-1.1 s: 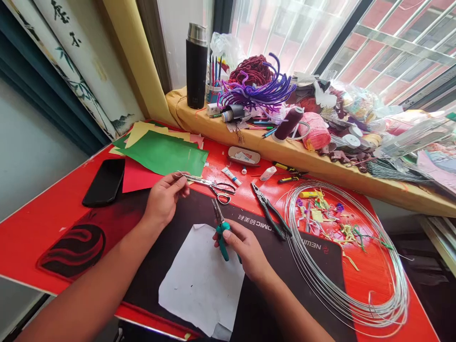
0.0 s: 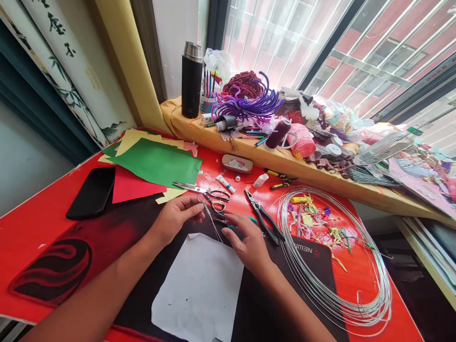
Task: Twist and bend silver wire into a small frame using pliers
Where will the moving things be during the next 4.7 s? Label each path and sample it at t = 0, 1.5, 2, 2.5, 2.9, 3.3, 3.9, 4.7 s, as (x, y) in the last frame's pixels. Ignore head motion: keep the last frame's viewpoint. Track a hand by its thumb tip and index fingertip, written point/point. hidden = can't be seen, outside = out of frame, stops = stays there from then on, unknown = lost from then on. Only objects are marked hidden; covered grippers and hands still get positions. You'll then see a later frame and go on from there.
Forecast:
teal-handled pliers: (234, 226) (238, 234) stops
small twisted silver wire frame: (210, 218) (226, 230) (221, 227) (222, 230) (218, 223) (216, 220) (218, 222) (227, 231)
left hand: (206, 205)/(204, 208) (228, 242)/(222, 247) (227, 237)/(219, 241) (226, 240)/(220, 239) (223, 228)/(219, 226) (222, 226)/(218, 225) (222, 235)/(218, 232) (219, 245)/(220, 247)
right hand: (223, 229)/(222, 217) (237, 222)/(229, 224) (244, 223)/(236, 220) (237, 227)/(231, 223) (232, 229)/(227, 225) (217, 239)/(213, 239) (223, 235)/(220, 239) (241, 226)/(231, 233)

